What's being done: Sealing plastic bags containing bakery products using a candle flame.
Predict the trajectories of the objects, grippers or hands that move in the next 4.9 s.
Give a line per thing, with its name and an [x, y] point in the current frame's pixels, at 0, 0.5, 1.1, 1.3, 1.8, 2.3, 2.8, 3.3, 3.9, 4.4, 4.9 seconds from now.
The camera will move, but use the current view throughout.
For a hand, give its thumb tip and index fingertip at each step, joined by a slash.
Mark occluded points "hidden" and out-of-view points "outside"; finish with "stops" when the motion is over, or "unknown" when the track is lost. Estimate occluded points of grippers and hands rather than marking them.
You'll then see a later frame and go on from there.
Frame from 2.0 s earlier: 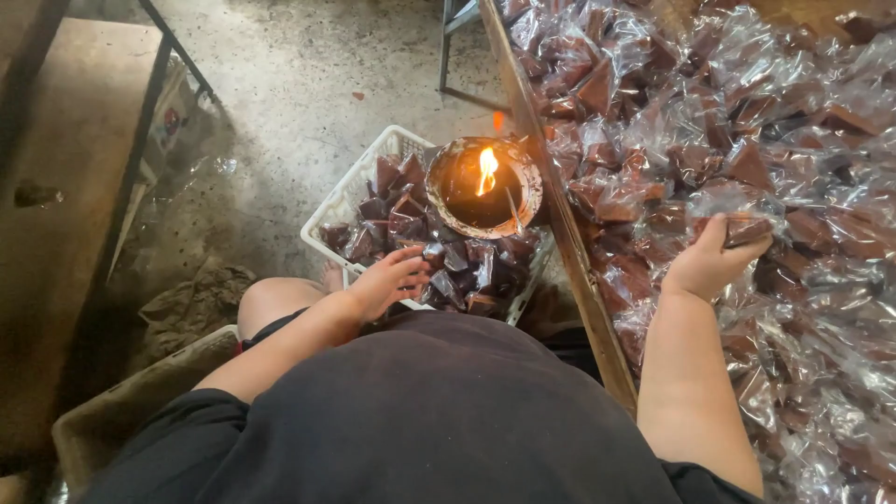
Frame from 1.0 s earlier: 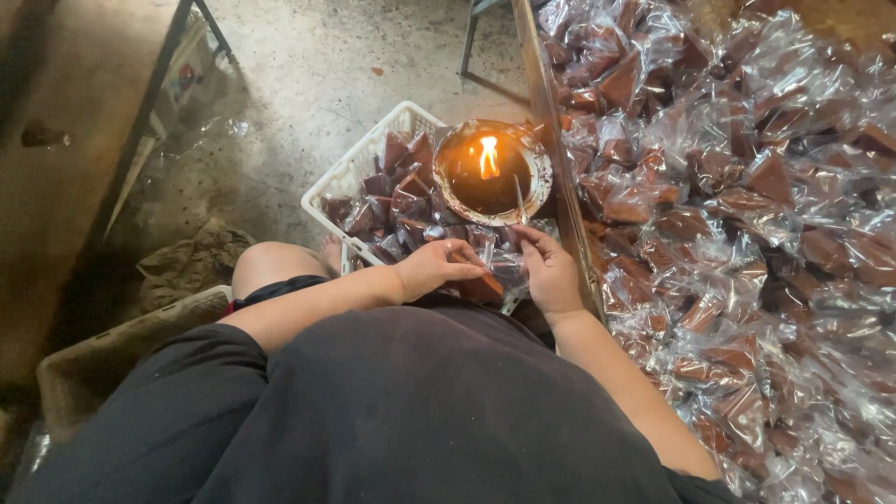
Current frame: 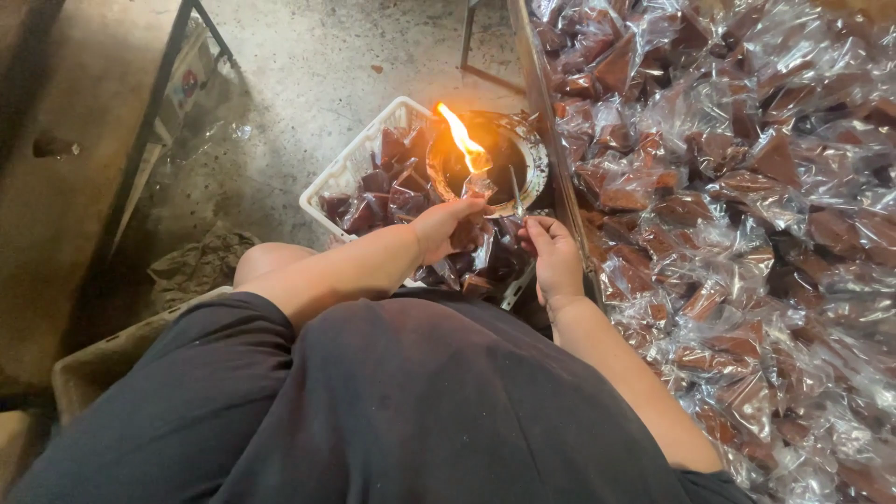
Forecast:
brown cake wedge in clear bag: [473, 213] [494, 259] [463, 248] hidden hidden hidden hidden hidden hidden hidden hidden
brown cake wedge in clear bag: hidden hidden [595, 187] [598, 190] [460, 250] [473, 260] [482, 265] [468, 216] [478, 248] [471, 276] hidden
left hand: [482, 201]/[491, 211] [494, 262]/[496, 249] [463, 238]/[443, 225] [463, 249]/[463, 235] [463, 240]/[463, 223] [468, 245]/[466, 248] [483, 292]/[482, 260] [478, 192]/[486, 215] [476, 256]/[475, 232] [477, 257]/[468, 245] [461, 260]/[456, 257]
right hand: [533, 220]/[529, 218] [513, 230]/[502, 239] [578, 205]/[598, 183] [577, 208]/[614, 185] [492, 255]/[486, 233] [498, 234]/[497, 221] [506, 233]/[511, 250] [541, 217]/[535, 217] [488, 240]/[488, 249] [478, 267]/[482, 266] [515, 229]/[536, 190]

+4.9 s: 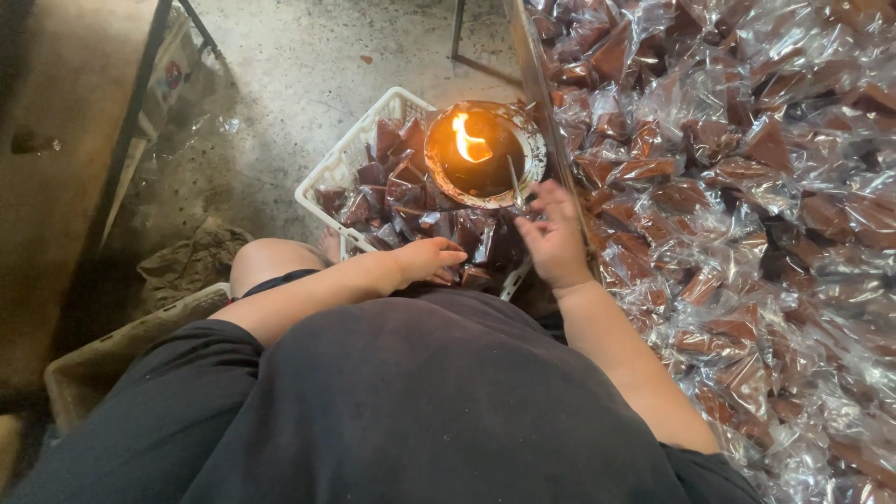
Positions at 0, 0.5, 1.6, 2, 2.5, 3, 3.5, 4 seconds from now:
brown cake wedge in clear bag: hidden [621, 213] [481, 241] [475, 235] [479, 254] [471, 253] [487, 247] [480, 232]
left hand: [464, 252]/[459, 249] [464, 253]/[460, 251] [482, 259]/[487, 221] [471, 244]/[464, 218] [474, 254]/[474, 238] [472, 236]/[466, 234] [485, 264]/[475, 239] [486, 237]/[478, 248]
right hand: [520, 220]/[540, 181] [608, 228]/[626, 204] [474, 264]/[486, 212] [526, 213]/[532, 208] [501, 236]/[527, 194] [491, 250]/[493, 245] [540, 209]/[538, 215] [563, 201]/[549, 192]

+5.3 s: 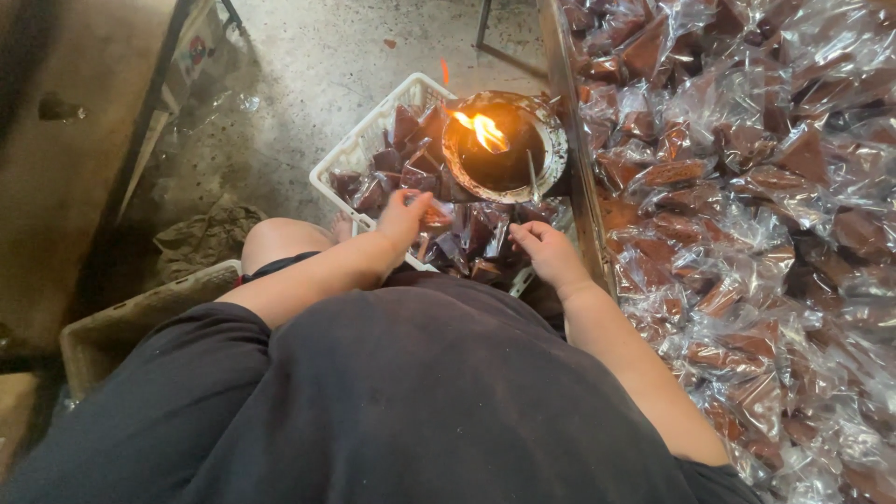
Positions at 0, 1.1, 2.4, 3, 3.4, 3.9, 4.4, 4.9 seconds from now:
brown cake wedge in clear bag: hidden [658, 207] [489, 250] [482, 246] [495, 246] [496, 230] [495, 225] [493, 242]
left hand: [435, 195]/[422, 196] [447, 234]/[447, 227] [484, 246]/[479, 203] [474, 228]/[469, 230] [495, 273]/[489, 245] [495, 238]/[493, 238] [502, 218]/[502, 233] [497, 250]/[498, 217]
right hand: [510, 228]/[512, 241] [644, 199]/[671, 182] [533, 219]/[536, 205] [505, 240]/[509, 243] [538, 211]/[536, 222] [577, 200]/[565, 192] [539, 210]/[530, 207] [498, 241]/[507, 264]

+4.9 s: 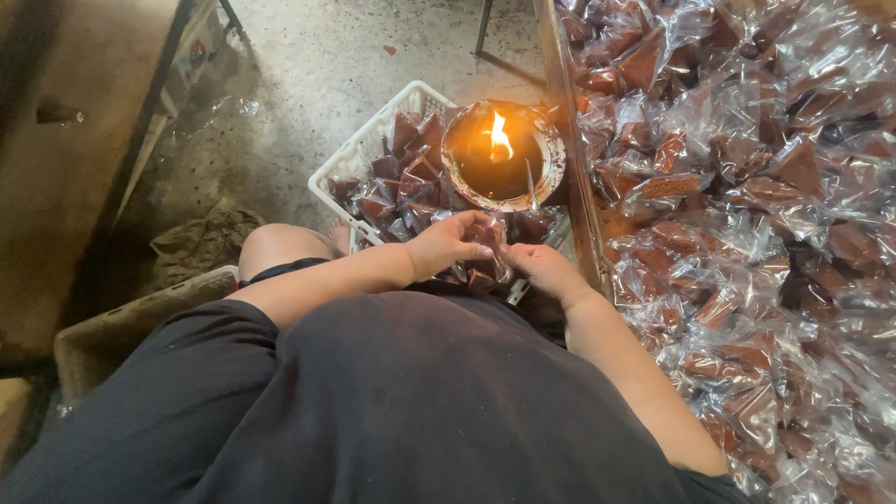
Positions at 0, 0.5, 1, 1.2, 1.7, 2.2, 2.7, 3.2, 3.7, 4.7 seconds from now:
brown cake wedge in clear bag: hidden hidden [627, 203] [632, 185] [484, 244] [472, 251] [490, 245] [489, 240] [487, 221] [486, 262]
left hand: [496, 257]/[497, 224] [438, 229]/[422, 215] [453, 238]/[450, 231] [462, 229]/[467, 223] [475, 242]/[483, 208] [477, 233]/[473, 231] [493, 276]/[484, 237] [496, 243]/[494, 245] [496, 218]/[495, 232] [487, 236]/[483, 240]
right hand: [496, 247]/[505, 270] [558, 211]/[562, 202] [615, 203]/[643, 194] [622, 198]/[647, 171] [523, 238]/[539, 206] [489, 259]/[498, 247] [541, 218]/[538, 218] [573, 204]/[569, 194] [546, 215]/[541, 207] [498, 256]/[499, 257]

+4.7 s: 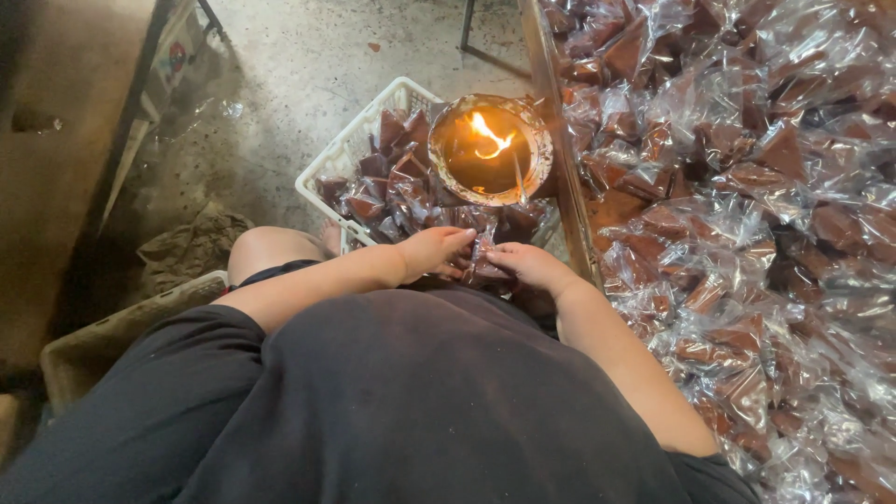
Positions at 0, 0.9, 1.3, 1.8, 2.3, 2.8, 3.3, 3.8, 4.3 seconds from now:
brown cake wedge in clear bag: hidden [637, 216] [628, 209] [472, 240] [476, 254] [475, 249] [476, 246] [475, 227] [473, 219]
left hand: [477, 230]/[474, 235] [463, 242]/[464, 242] [462, 243]/[463, 240] [475, 251]/[473, 224] [472, 247]/[470, 237] [459, 240]/[472, 231] [481, 272]/[476, 255] [474, 232]/[473, 234] [483, 222]/[486, 236]
right hand: [489, 250]/[491, 251] [619, 233]/[649, 205] [610, 205]/[626, 200] [462, 277]/[480, 218] [517, 221]/[505, 208] [499, 232]/[499, 240] [489, 234]/[495, 208] [548, 207]/[535, 199] [527, 211]/[516, 208]

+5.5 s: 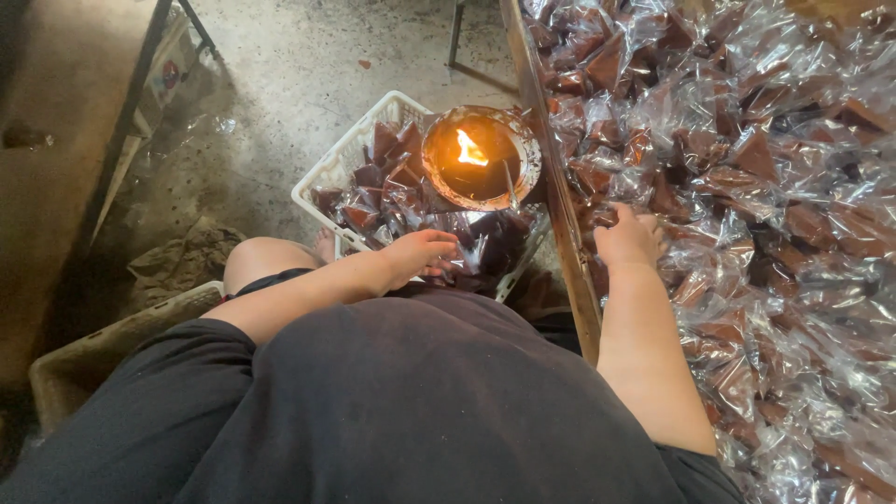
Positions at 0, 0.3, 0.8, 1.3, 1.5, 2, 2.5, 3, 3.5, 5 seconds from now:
brown cake wedge in clear bag: [612, 217] [624, 193] [465, 236] [454, 248] [460, 246] [474, 250] [463, 218] [474, 250] [468, 269] hidden
left hand: [454, 246]/[454, 240] [462, 246]/[465, 230] [457, 242]/[452, 229] [460, 231]/[463, 231] [451, 236]/[448, 223] [477, 285]/[477, 267] [468, 224]/[467, 227] [480, 256]/[480, 251] [471, 253]/[472, 253] [302, 255]/[284, 245]
right hand: [598, 229]/[614, 208] [604, 191]/[625, 186] [489, 230]/[496, 226] [478, 254]/[480, 243] [488, 232]/[490, 243] [508, 213]/[506, 199] [540, 202]/[528, 199] [506, 215]/[501, 220] [520, 210]/[512, 230] [517, 208]/[511, 226]

